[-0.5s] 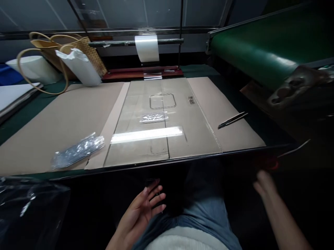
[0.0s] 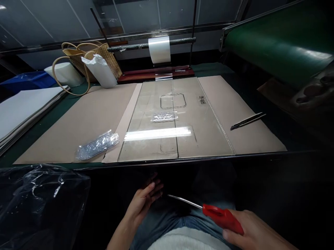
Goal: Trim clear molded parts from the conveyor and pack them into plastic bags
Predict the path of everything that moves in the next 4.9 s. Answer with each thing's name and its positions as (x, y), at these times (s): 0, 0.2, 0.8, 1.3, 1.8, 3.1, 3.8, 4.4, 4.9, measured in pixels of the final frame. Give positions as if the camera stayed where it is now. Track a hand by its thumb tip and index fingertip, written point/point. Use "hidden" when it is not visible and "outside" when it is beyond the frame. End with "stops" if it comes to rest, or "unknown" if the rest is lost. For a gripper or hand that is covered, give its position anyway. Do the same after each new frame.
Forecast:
clear molded phone case: (154, 187) (152, 188) (193, 190) (185, 183) (219, 166) (144, 149) (147, 142) stops
slim utility knife: (248, 121) (248, 121) (248, 121) (248, 121) (248, 121) (248, 121) (241, 123) (157, 152) (243, 140)
red air blow gun with metal nozzle: (213, 212) (213, 209) (299, 166) (299, 166) (299, 166) hidden hidden hidden hidden
clear plastic film strip: (164, 99) (164, 99) (164, 99) (164, 99) (160, 96) (155, 119) (160, 118) (156, 117) (153, 118)
left hand: (156, 181)/(157, 174) (160, 183)/(157, 174) (180, 201)/(176, 171) (182, 203)/(171, 166) (168, 117)/(167, 118) (161, 175)/(173, 164) (160, 172)/(172, 164) (161, 172)/(171, 163) (144, 177)/(156, 165)
right hand: (228, 230)/(223, 228) (229, 228)/(224, 226) (255, 170)/(255, 172) (193, 195)/(189, 170) (238, 180)/(211, 158) (171, 147)/(165, 137) (242, 118)/(231, 113) (168, 149)/(166, 151) (242, 148)/(237, 137)

